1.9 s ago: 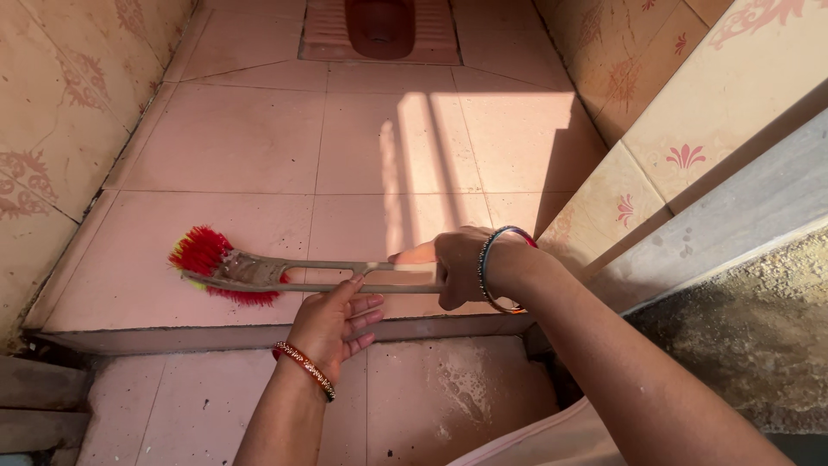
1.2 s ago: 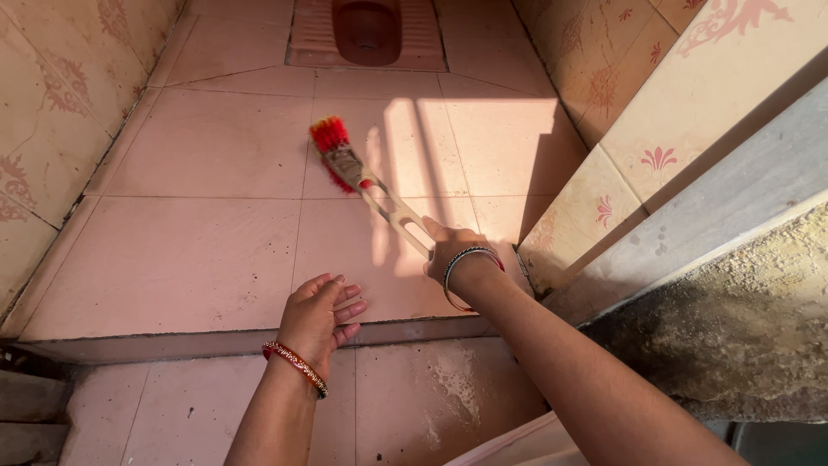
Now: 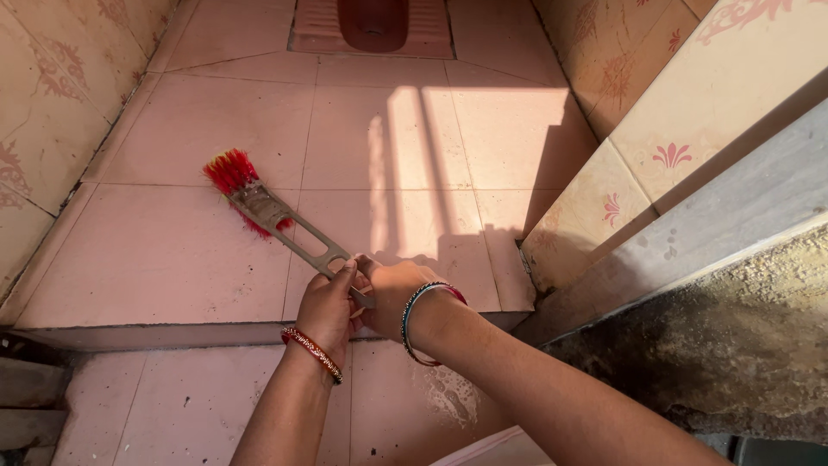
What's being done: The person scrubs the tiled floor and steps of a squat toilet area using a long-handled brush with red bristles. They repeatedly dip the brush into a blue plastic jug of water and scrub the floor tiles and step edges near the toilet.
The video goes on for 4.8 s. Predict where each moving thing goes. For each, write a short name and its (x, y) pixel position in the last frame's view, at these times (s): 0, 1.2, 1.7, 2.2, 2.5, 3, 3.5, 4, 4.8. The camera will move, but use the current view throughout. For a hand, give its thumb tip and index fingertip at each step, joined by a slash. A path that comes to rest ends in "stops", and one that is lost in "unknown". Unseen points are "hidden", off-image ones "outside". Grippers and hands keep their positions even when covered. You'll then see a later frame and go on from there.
long-handled brush with red bristles: (300, 234) (276, 216) (203, 256) (178, 307) (196, 433) outside outside outside outside
left hand: (354, 260)/(367, 271) (317, 216)/(332, 233) (241, 269)/(258, 276) (252, 329)/(263, 334) (273, 430)/(287, 422) outside outside outside outside
right hand: (365, 316)/(364, 254) (348, 274)/(366, 245) (276, 324)/(275, 287) (323, 410)/(278, 350) outside outside outside outside outside

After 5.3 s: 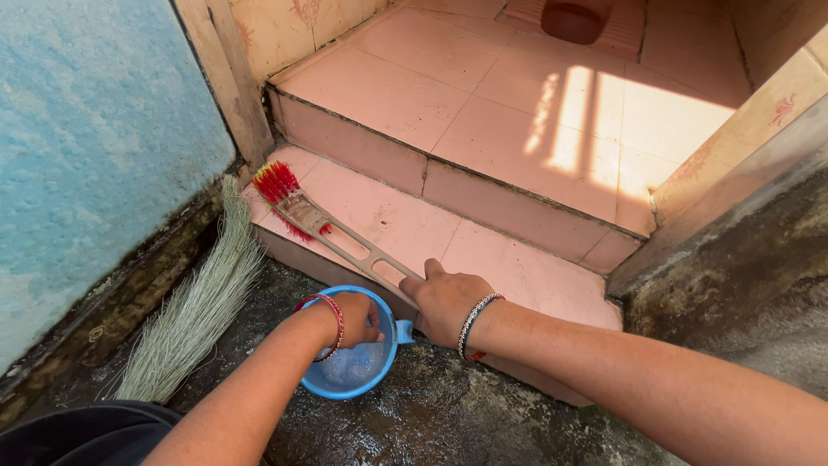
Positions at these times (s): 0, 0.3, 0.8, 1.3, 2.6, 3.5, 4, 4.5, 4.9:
long-handled brush with red bristles: (344, 241) (335, 245) (324, 231) (332, 235) (350, 199) (309, 229) (332, 202) (319, 190) (314, 215)
pale green straw broom: (197, 308) (197, 308) (164, 312) (168, 335) (203, 353) stops
left hand: (377, 342)/(367, 332) (267, 280)/(264, 265) (227, 277)/(222, 246) (222, 271)/(236, 256) (377, 258)/(391, 204) (374, 269)/(385, 225) (353, 283)/(368, 225) (349, 247)/(352, 211) (336, 270)/(353, 238)
right hand: (422, 323)/(408, 288) (417, 314)/(395, 270) (392, 316)/(364, 265) (408, 314)/(386, 259) (422, 277)/(401, 244) (403, 298)/(392, 264) (415, 292)/(396, 251) (392, 270)/(379, 236) (382, 324)/(372, 261)

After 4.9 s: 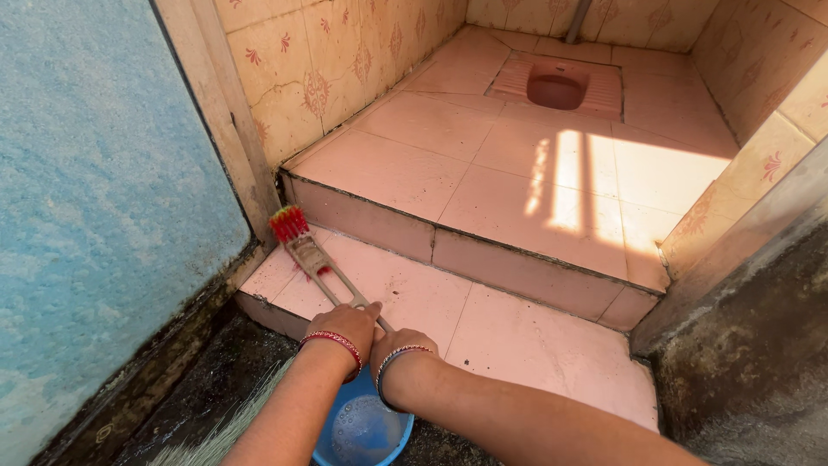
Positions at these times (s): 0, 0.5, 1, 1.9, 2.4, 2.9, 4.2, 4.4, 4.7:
long-handled brush with red bristles: (334, 286) (365, 288) (389, 295) (370, 291) (382, 280) (411, 269) (363, 298) (315, 302) (315, 299)
left hand: (357, 339)/(372, 304) (398, 338)/(410, 298) (429, 320)/(442, 300) (426, 319)/(430, 293) (436, 307)/(446, 291) (450, 291)/(463, 263) (395, 328)/(408, 311) (357, 325)/(366, 302) (367, 321)/(370, 282)
right hand: (407, 392)/(392, 327) (451, 364)/(431, 320) (485, 377)/(452, 333) (484, 360)/(453, 334) (496, 340)/(453, 314) (492, 330)/(460, 305) (446, 364)/(423, 330) (401, 351)/(381, 334) (423, 317)/(403, 313)

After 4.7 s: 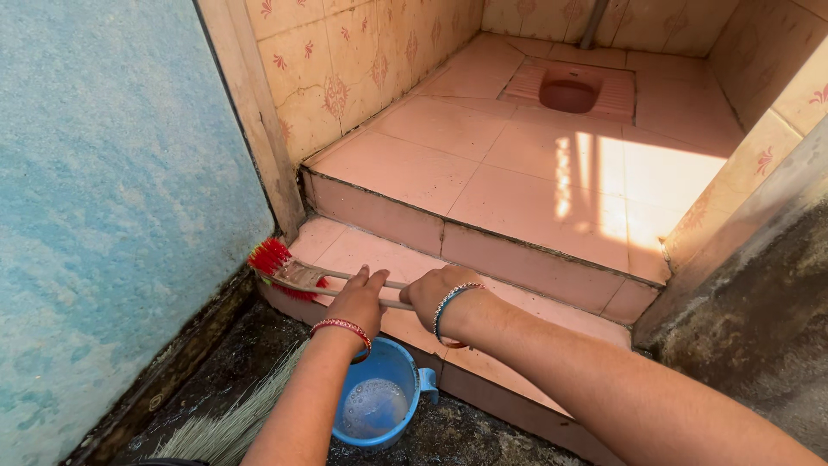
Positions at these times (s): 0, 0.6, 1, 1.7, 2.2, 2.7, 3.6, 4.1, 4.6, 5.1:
long-handled brush with red bristles: (334, 283) (372, 250) (387, 248) (381, 221) (322, 272) (358, 222) (367, 247) (376, 227) (348, 266) (467, 284)
left hand: (381, 307)/(385, 270) (386, 313)/(381, 268) (384, 318)/(375, 273) (333, 337)/(322, 324) (335, 342)/(331, 336) (344, 329)/(320, 297) (382, 266)/(400, 242) (384, 249)/(401, 225) (382, 290)/(387, 272) (495, 321)/(494, 283)
right hand: (433, 302)/(415, 299) (444, 292)/(426, 283) (467, 284)/(446, 275) (492, 255)/(462, 248) (452, 292)/(424, 289) (477, 271)/(444, 259) (427, 277)/(417, 262) (441, 271)/(431, 250) (440, 322)/(423, 298) (575, 320)/(531, 279)

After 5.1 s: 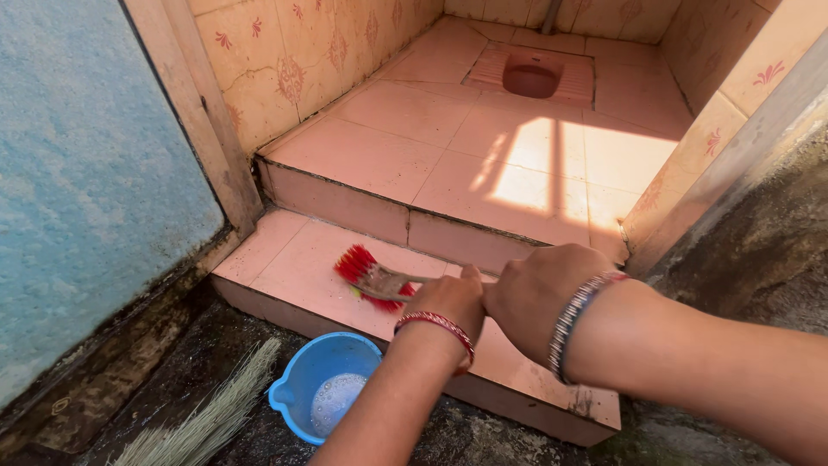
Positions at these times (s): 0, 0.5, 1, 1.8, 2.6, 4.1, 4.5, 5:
long-handled brush with red bristles: (424, 289) (495, 280) (492, 315) (488, 301) (447, 301) (357, 269) (423, 260) (303, 252)
left hand: (456, 325)/(455, 285) (518, 297)/(515, 282) (531, 328)/(525, 320) (514, 333)/(519, 316) (481, 338)/(473, 320) (392, 302)/(393, 270) (435, 304)/(448, 257) (348, 276)/(339, 288)
right hand: (533, 324)/(489, 282) (582, 311)/(571, 300) (643, 353)/(590, 341) (616, 387)/(594, 360) (556, 393)/(549, 377) (437, 319)/(435, 313) (542, 259)/(512, 256) (353, 315)/(358, 317)

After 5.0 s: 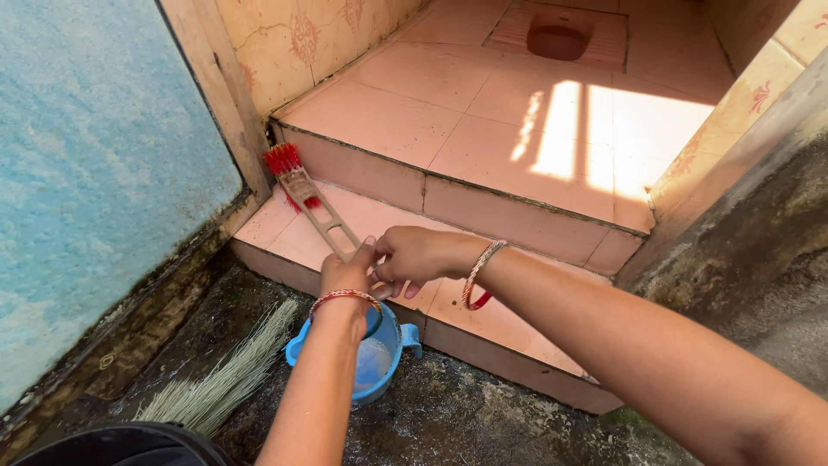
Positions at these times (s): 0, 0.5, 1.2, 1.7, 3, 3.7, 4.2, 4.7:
long-handled brush with red bristles: (323, 216) (361, 248) (418, 300) (470, 338) (431, 313) (452, 309) (534, 319) (558, 337)
left hand: (367, 243)/(358, 255) (401, 313)/(379, 306) (339, 366)/(356, 319) (432, 404)/(408, 398) (444, 447)/(406, 352) (467, 461)/(441, 368) (509, 453)/(492, 360) (507, 451)/(498, 358)
right hand: (373, 280)/(377, 283) (414, 286)/(358, 248) (423, 336)/(388, 299) (488, 378)/(441, 329) (469, 384)/(444, 337) (537, 368)/(490, 313) (545, 364)/(501, 311) (553, 358)/(508, 307)

